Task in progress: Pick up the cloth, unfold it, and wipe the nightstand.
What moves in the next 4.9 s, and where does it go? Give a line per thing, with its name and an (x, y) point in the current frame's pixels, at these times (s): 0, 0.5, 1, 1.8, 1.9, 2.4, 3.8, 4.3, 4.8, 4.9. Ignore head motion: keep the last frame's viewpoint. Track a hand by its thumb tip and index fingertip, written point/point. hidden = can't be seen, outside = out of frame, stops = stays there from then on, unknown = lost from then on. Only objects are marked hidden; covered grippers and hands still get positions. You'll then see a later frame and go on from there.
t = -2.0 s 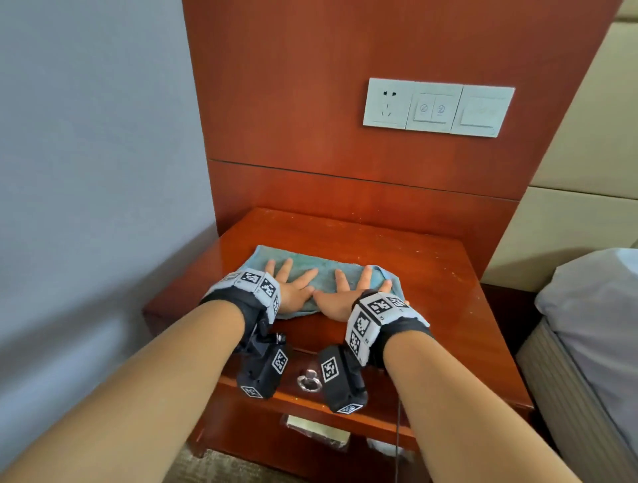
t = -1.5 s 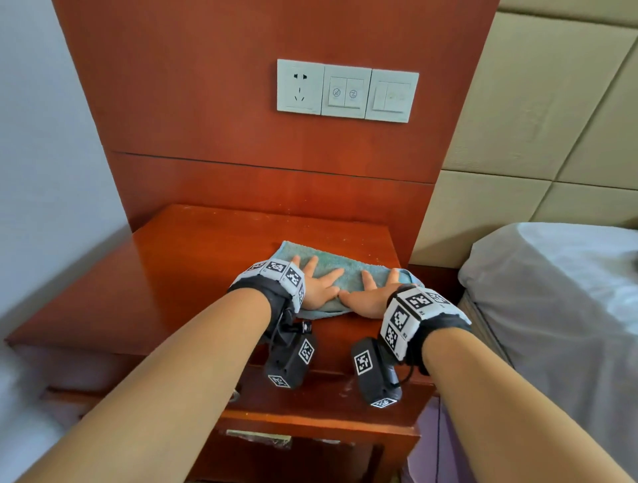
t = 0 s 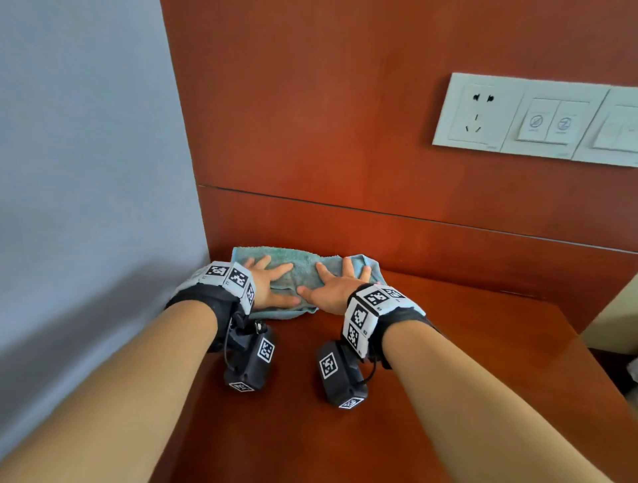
blue-green cleaning cloth: (304, 277) (300, 272) (432, 291) (512, 327) (521, 342) outside (248, 408) (286, 289) (312, 268) (331, 272)
left hand: (300, 303)/(292, 262) (292, 295)/(282, 254) (440, 314)/(412, 273) (546, 368)/(505, 313) (558, 392)/(515, 330) outside/(582, 470) (238, 482)/(239, 378) (279, 326)/(275, 276) (305, 291)/(298, 252) (324, 292)/(315, 255)
right hand: (297, 289)/(318, 264) (292, 287)/(312, 261) (436, 303)/(446, 281) (531, 351)/(522, 319) (544, 372)/(532, 336) outside/(602, 464) (240, 455)/(265, 380) (279, 313)/(291, 282) (309, 283)/(319, 260) (326, 289)/(339, 265)

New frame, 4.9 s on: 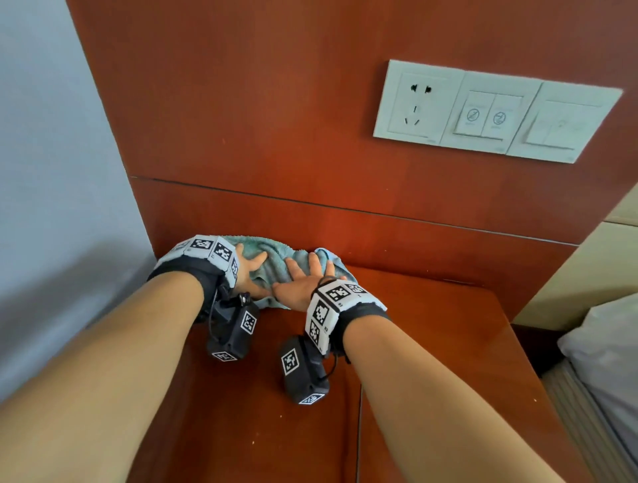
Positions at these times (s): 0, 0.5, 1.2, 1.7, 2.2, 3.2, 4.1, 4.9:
blue-green cleaning cloth: (278, 267) (434, 298) (517, 419) outside outside outside outside outside
left hand: (269, 289)/(263, 250) (435, 325)/(418, 280) (524, 471)/(496, 389) outside outside outside outside outside
right hand: (270, 286)/(288, 259) (437, 319)/(445, 292) outside/(526, 430) outside outside outside/(450, 450) outside outside/(362, 434)

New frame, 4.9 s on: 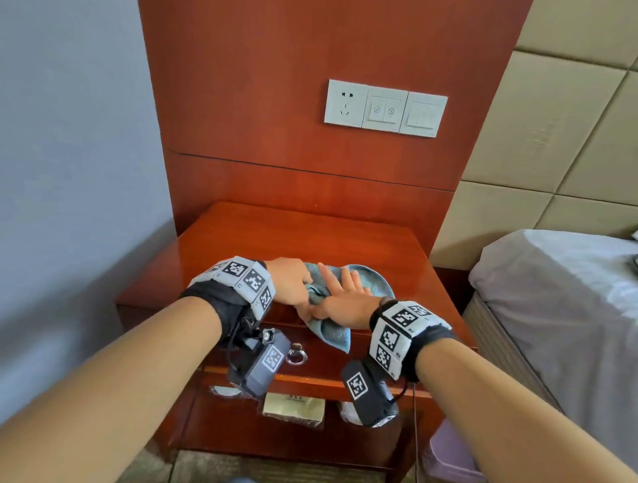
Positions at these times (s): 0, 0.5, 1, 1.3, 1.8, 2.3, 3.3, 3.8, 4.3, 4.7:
blue-green cleaning cloth: (331, 297) (278, 285) (366, 294) (428, 314) (424, 289) (421, 288) (386, 276) (312, 266) (145, 276) (112, 282)
left hand: (315, 321)/(298, 301) (259, 310)/(245, 298) (342, 311)/(337, 288) (417, 332)/(398, 305) (409, 298)/(400, 291) (418, 309)/(394, 298) (378, 290)/(364, 275) (231, 247)/(233, 255) (95, 270)/(109, 265) (69, 276)/(84, 265)
right hand: (311, 310)/(320, 267) (258, 295)/(263, 268) (339, 304)/(347, 274) (425, 345)/(411, 289) (422, 304)/(416, 271) (426, 301)/(415, 277) (386, 265)/(389, 243) (287, 277)/(301, 246) (124, 264)/(123, 265) (80, 290)/(98, 266)

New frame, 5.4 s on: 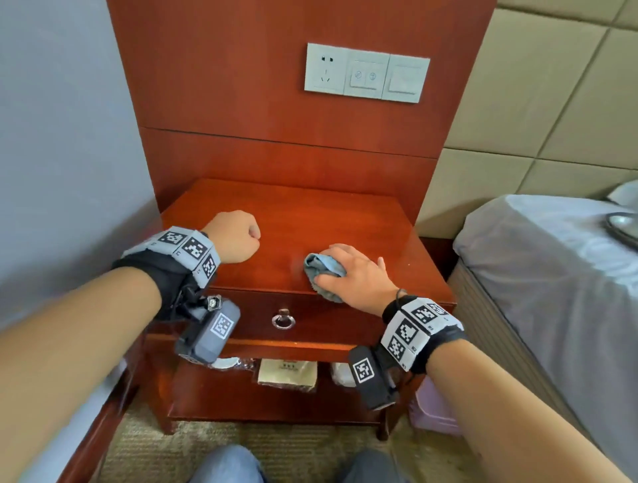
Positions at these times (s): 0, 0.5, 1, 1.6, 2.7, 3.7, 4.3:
blue-green cleaning cloth: (325, 273) (431, 269) (326, 226) (149, 252) (291, 259) (436, 217) (303, 226)
left hand: (252, 235)/(258, 235) (409, 267)/(408, 249) (307, 200)/(303, 210) (146, 215)/(139, 223) (287, 232)/(279, 211) (421, 210)/(433, 205) (283, 217)/(301, 207)
right hand: (314, 274)/(313, 258) (422, 267)/(429, 248) (343, 202)/(342, 226) (159, 224)/(177, 234) (276, 261)/(290, 228) (454, 221)/(437, 205) (315, 224)/(303, 214)

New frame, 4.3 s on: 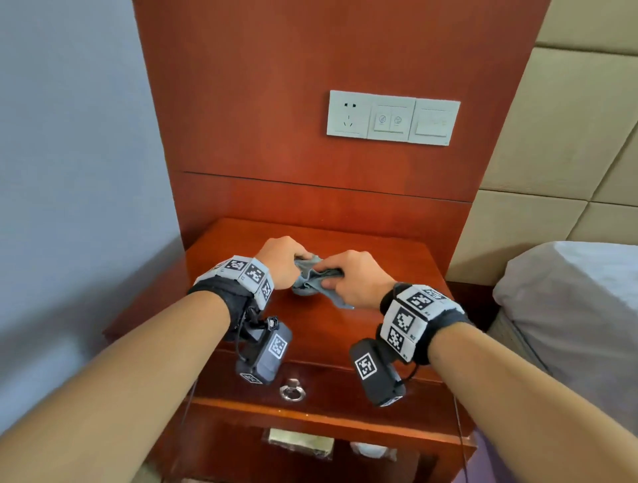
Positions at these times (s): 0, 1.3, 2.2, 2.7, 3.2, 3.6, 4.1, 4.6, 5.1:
blue-green cleaning cloth: (315, 280) (222, 245) (297, 252) (389, 260) (424, 265) (438, 288) (470, 339) (482, 360) (345, 354)
left hand: (294, 269)/(315, 258) (214, 231)/(218, 227) (281, 236)/(297, 224) (372, 243)/(384, 232) (407, 250)/(421, 244) (431, 278)/(437, 261) (461, 330)/(467, 325) (470, 359)/(484, 341) (326, 347)/(352, 325)
right hand: (327, 281)/(315, 268) (193, 247)/(213, 232) (267, 257)/(286, 239) (366, 262)/(379, 249) (411, 282)/(414, 264) (429, 309)/(430, 281) (477, 353)/(470, 335) (481, 386)/(474, 349) (349, 376)/(370, 349)

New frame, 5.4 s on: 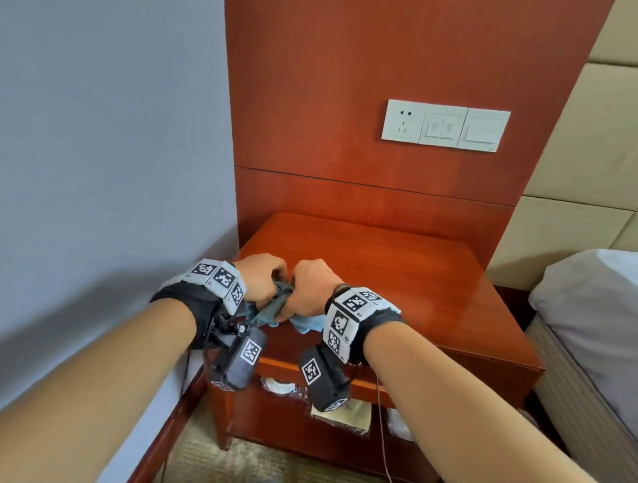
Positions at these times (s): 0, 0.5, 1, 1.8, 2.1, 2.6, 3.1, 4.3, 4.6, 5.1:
blue-green cleaning cloth: (281, 302) (280, 234) (363, 276) (215, 287) (223, 291) (378, 319) (522, 345) (525, 286) (547, 290) outside
left hand: (264, 296)/(287, 286) (267, 231)/(273, 221) (338, 258)/(339, 258) (203, 267)/(212, 271) (221, 323)/(222, 307) (369, 339)/(356, 314) (517, 357)/(498, 339) (516, 289)/(507, 286) (536, 298)/(521, 285) outside
right hand: (278, 321)/(302, 299) (272, 245)/(289, 249) (365, 279)/(372, 277) (223, 286)/(221, 270) (224, 299)/(222, 276) (374, 311)/(372, 305) (511, 345)/(509, 335) (526, 282)/(524, 277) (552, 290)/(545, 287) outside

